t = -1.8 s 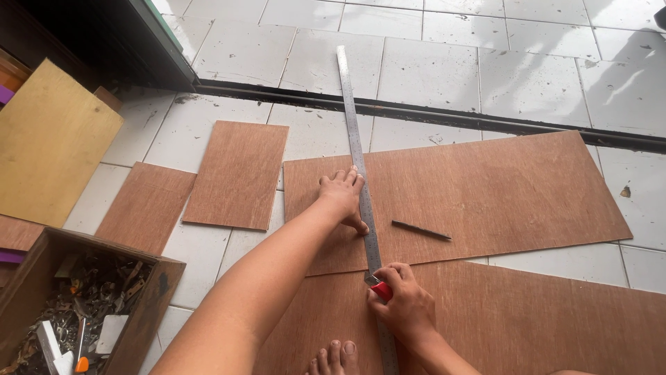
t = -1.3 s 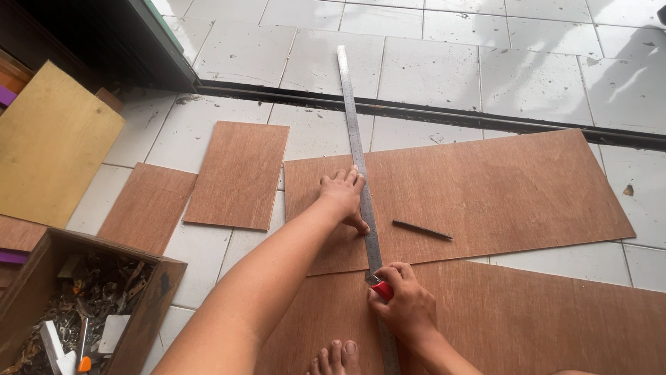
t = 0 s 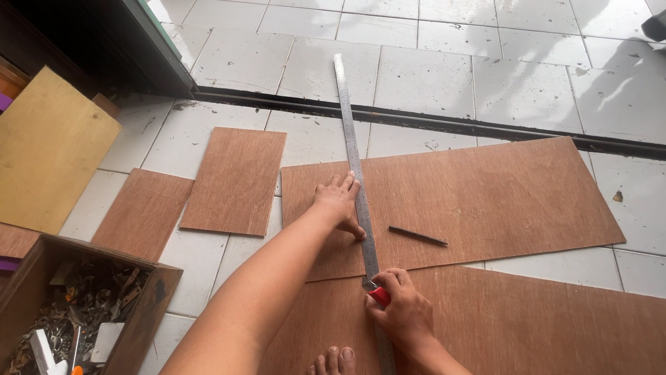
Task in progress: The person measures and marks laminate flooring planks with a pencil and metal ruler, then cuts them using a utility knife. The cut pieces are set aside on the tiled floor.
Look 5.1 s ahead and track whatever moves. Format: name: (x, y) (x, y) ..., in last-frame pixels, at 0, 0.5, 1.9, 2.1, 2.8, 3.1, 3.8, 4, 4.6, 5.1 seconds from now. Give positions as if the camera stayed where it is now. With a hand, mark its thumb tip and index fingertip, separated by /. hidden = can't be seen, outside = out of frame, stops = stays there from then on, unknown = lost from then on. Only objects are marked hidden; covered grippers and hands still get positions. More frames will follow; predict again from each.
red utility knife: (379, 295) (381, 297) (394, 194) (379, 166) (367, 167) (368, 174) (377, 223) (381, 242) (388, 294) (406, 266)
right hand: (369, 299)/(376, 283) (369, 301)/(377, 286) (388, 188)/(386, 191) (373, 168)/(373, 175) (361, 179)/(372, 184) (358, 183)/(374, 189) (375, 233)/(386, 239) (380, 254)/(392, 258) (391, 311)/(393, 317) (400, 275)/(396, 286)

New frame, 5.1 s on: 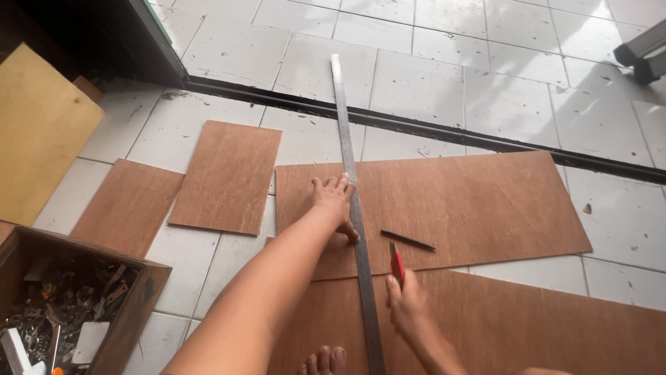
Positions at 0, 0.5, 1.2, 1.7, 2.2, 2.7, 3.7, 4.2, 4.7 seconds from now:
long metal ruler: (357, 216) (355, 207) (356, 214) (355, 214) (355, 221) (377, 212) (380, 215) stops
red utility knife: (398, 268) (363, 169) (369, 223) (378, 289) (391, 251) (380, 209) (382, 204) (385, 208) (387, 212)
short brown plank piece: hidden hidden hidden hidden hidden hidden (351, 213) (327, 222) (325, 224)
left hand: (359, 244)/(351, 184) (352, 224)/(350, 186) (354, 236)/(352, 187) (359, 246)/(352, 185) (334, 252)/(327, 222) (322, 253)/(313, 226) (333, 184)/(328, 176) (288, 212)/(278, 191) (353, 283)/(357, 243)
right hand: (391, 277)/(387, 286) (355, 177)/(362, 186) (367, 233)/(375, 241) (379, 301)/(382, 312) (379, 275)/(386, 265) (374, 228)/(390, 211) (367, 239)/(393, 212) stops

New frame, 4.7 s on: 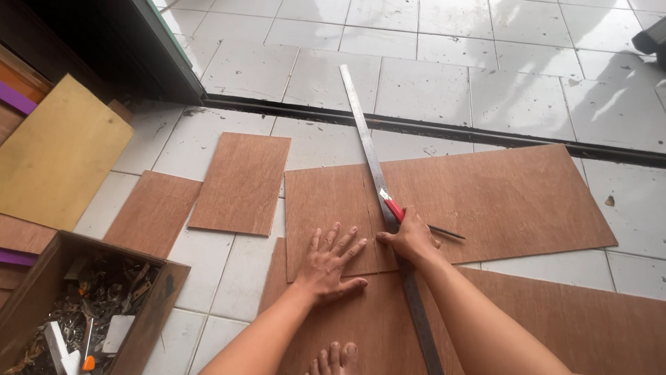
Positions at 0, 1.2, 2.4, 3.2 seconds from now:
long metal ruler: (389, 217) (385, 204) stops
red utility knife: (394, 209) (402, 203) (359, 189) (367, 247)
short brown plank piece: (334, 223) (314, 185) stops
left hand: (363, 281)/(366, 241) (350, 228)/(343, 200) stops
right hand: (377, 238)/(403, 213) (394, 216)/(408, 209) (363, 208)/(366, 209) (367, 257)/(375, 270)

